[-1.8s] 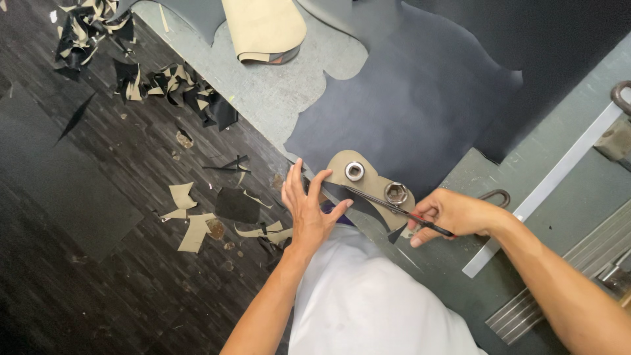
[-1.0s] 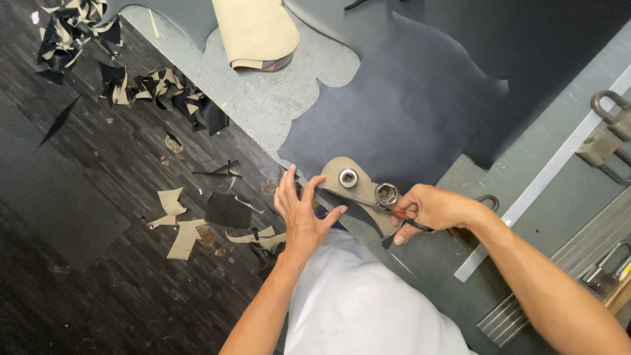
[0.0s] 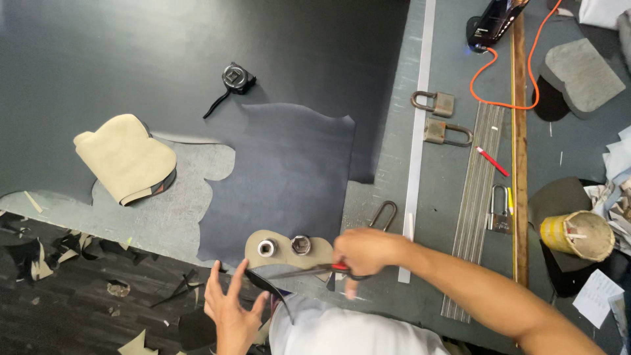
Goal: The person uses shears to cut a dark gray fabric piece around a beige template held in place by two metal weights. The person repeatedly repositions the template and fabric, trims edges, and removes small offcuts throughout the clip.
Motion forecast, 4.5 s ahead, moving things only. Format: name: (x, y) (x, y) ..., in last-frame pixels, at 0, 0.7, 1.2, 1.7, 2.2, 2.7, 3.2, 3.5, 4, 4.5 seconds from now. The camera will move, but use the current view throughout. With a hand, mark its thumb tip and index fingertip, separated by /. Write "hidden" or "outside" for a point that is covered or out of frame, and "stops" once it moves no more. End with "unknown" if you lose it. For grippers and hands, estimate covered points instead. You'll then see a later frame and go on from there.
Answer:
shears with red and black handles: (320, 268) (277, 235) (299, 253) (358, 274) (369, 279) (372, 272) (364, 269) (354, 291) (355, 292) (358, 284)
beige curved template: (284, 250) (269, 253) (279, 246) (277, 247) (278, 249) (275, 249) (276, 254) stops
left hand: (266, 291)/(243, 263) (280, 275)/(271, 259) (294, 276)/(283, 260) (308, 275)/(299, 243) (303, 278)/(296, 252) (302, 276)/(296, 251) (301, 285)/(293, 256) (302, 286)/(302, 251) (304, 281)/(307, 247) (302, 280)/(307, 249)
right hand: (350, 300)/(353, 270) (287, 258)/(284, 221) (314, 279)/(312, 239) (369, 316)/(369, 302) (387, 324)/(385, 308) (388, 310)/(384, 299) (382, 304)/(382, 292) (366, 333)/(363, 315) (363, 333)/(360, 317) (371, 321)/(368, 312)

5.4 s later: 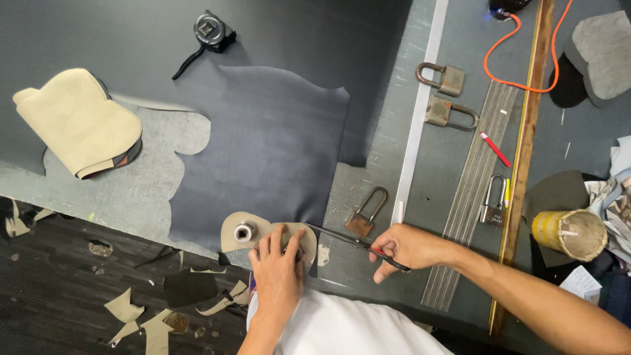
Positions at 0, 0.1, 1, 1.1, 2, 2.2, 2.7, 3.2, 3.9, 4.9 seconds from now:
shears with red and black handles: (359, 243) (359, 243) (359, 238) (358, 237) (355, 241) (351, 237) (339, 230) (341, 232) (335, 226) (331, 267)
left hand: (296, 264)/(300, 231) (296, 263)/(299, 231) (295, 260)/(292, 230) (295, 262)/(293, 232) (292, 274)/(285, 243) (295, 274)/(284, 243) (296, 271)/(285, 247) (297, 271)/(285, 249) (297, 272)/(286, 249) (291, 270)/(275, 247)
right hand: (376, 282)/(378, 265) (376, 282)/(378, 266) (377, 276)/(378, 258) (377, 275)/(376, 257) (370, 274)/(372, 257) (371, 270)/(373, 251) (362, 263)/(363, 245) (360, 263)/(362, 247) (358, 254)/(357, 238) (343, 296)/(340, 290)

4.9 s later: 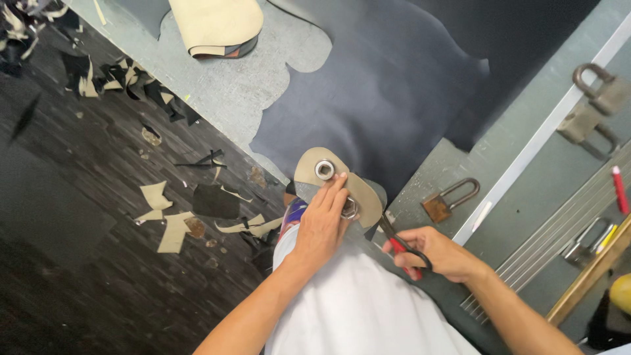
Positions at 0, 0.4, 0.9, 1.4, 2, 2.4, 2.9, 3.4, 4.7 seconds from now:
shears with red and black handles: (388, 231) (372, 237) (363, 237) (388, 215) (387, 206) (384, 201) (379, 190) (377, 201) (272, 233)
beige curved template: (343, 185) (344, 191) (338, 192) (339, 187) (339, 184) (339, 182) (338, 183) (325, 187) (320, 175)
dark gray fabric piece: (377, 91) (377, 91) (377, 91) (377, 91) (377, 91) (377, 91) (377, 91) (377, 91) (362, 106)
left hand: (351, 217)/(347, 190) (350, 220)/(344, 195) (347, 219)/(342, 194) (345, 214)/(342, 188) (342, 213)/(342, 186) (341, 213)/(342, 185) (346, 212)/(339, 186) (345, 209)/(335, 181) (258, 178)/(259, 163)
right hand: (392, 262)/(387, 255) (367, 267)/(367, 255) (355, 265)/(358, 259) (382, 248)/(388, 237) (381, 239)/(388, 225) (377, 232)/(385, 224) (378, 228)/(383, 213) (380, 247)/(389, 225) (243, 261)/(256, 250)

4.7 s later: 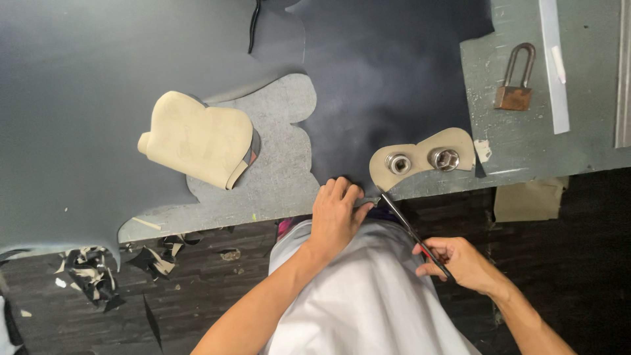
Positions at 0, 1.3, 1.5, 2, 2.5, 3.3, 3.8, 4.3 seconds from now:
shears with red and black handles: (412, 233) (373, 226) (369, 224) (348, 216) (337, 203) (333, 203) (333, 198) (333, 194)
dark gray fabric piece: (385, 84) (373, 68) (373, 64) (370, 59) (373, 63) (377, 68) (383, 73) (390, 78)
left hand: (370, 207)/(360, 197) (350, 190)/(349, 186) (346, 190)/(346, 185) (336, 187)/(337, 185) (330, 180)/(332, 180) (325, 175)/(327, 176) (321, 174)/(325, 174) (321, 171)/(323, 172)
right hand: (420, 271)/(415, 255) (356, 260)/(360, 246) (351, 259)/(356, 247) (319, 245)/(327, 233) (305, 228)/(310, 220) (297, 221)/(301, 220) (296, 214)/(298, 216) (301, 207)/(296, 212)

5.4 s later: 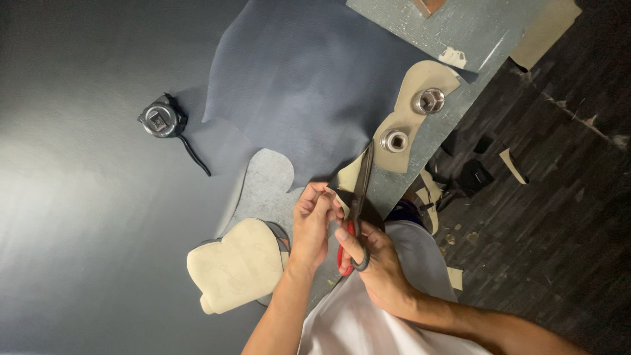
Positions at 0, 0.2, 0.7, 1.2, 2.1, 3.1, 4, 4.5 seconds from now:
shears with red and black handles: (358, 202) (357, 199) (354, 199) (353, 197) (413, 238) (462, 129) outside outside
beige curved template: (411, 118) (411, 118) (411, 118) (411, 118) (411, 118) (411, 118) (408, 79) (420, 102)
small shiny metal socket weight: (395, 141) (395, 141) (395, 141) (395, 141) (395, 141) (395, 141) (399, 114) hidden
dark gray fabric piece: (314, 87) (315, 88) (312, 88) (311, 86) (305, 86) (290, 68) (291, 82) (291, 82)
left hand: (331, 194)/(332, 192) (331, 195)/(331, 192) (328, 193)/(330, 192) (328, 192)/(331, 192) (354, 189)/(351, 184) (344, 148)/(342, 138) (407, 95)/(371, 96) (447, 99)/(396, 106)
right hand: (341, 233)/(341, 241) (341, 225)/(339, 236) (336, 225)/(336, 237) (341, 220)/(339, 238) (418, 289)/(419, 274) (437, 173)/(442, 167) (526, 14)/(505, 3) (504, 12)/(477, 5)

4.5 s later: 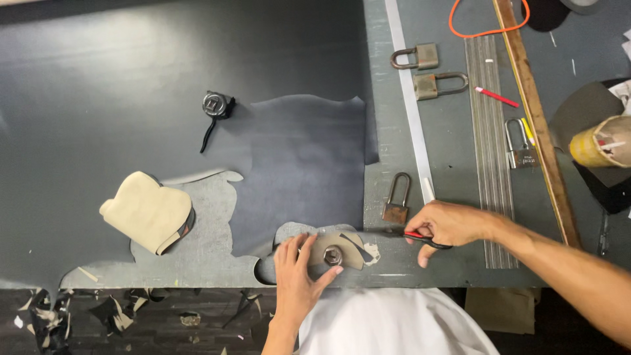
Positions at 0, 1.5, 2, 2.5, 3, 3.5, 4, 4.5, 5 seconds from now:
shears with red and black handles: (396, 233) (444, 191) (444, 191) (444, 191) (444, 191) (436, 180) (449, 180) (454, 193) (389, 246)
beige curved template: (317, 248) (300, 261) (304, 263) (307, 261) (302, 254) (293, 248) (290, 251) (298, 257) (296, 255)
small shiny metal socket weight: hidden (290, 255) (293, 254) (369, 187) (362, 180) stops
large hex metal socket weight: (333, 255) (326, 257) (356, 223) (384, 191) stops
left hand: (340, 269)/(312, 236) (267, 271)/(261, 260) (284, 260)/(269, 251) (288, 261)/(275, 248) (286, 264)/(284, 247) (319, 254)/(280, 245) (319, 258)/(282, 244) (322, 267)/(288, 248) (319, 265)/(285, 240)
right hand: (418, 267)/(417, 247) (379, 239)/(374, 202) (301, 262)/(282, 250) (364, 199)/(365, 178) (438, 192)/(446, 173) (456, 212)/(462, 193) (484, 211)/(477, 174) (488, 217)/(476, 186) (421, 286)/(419, 266)

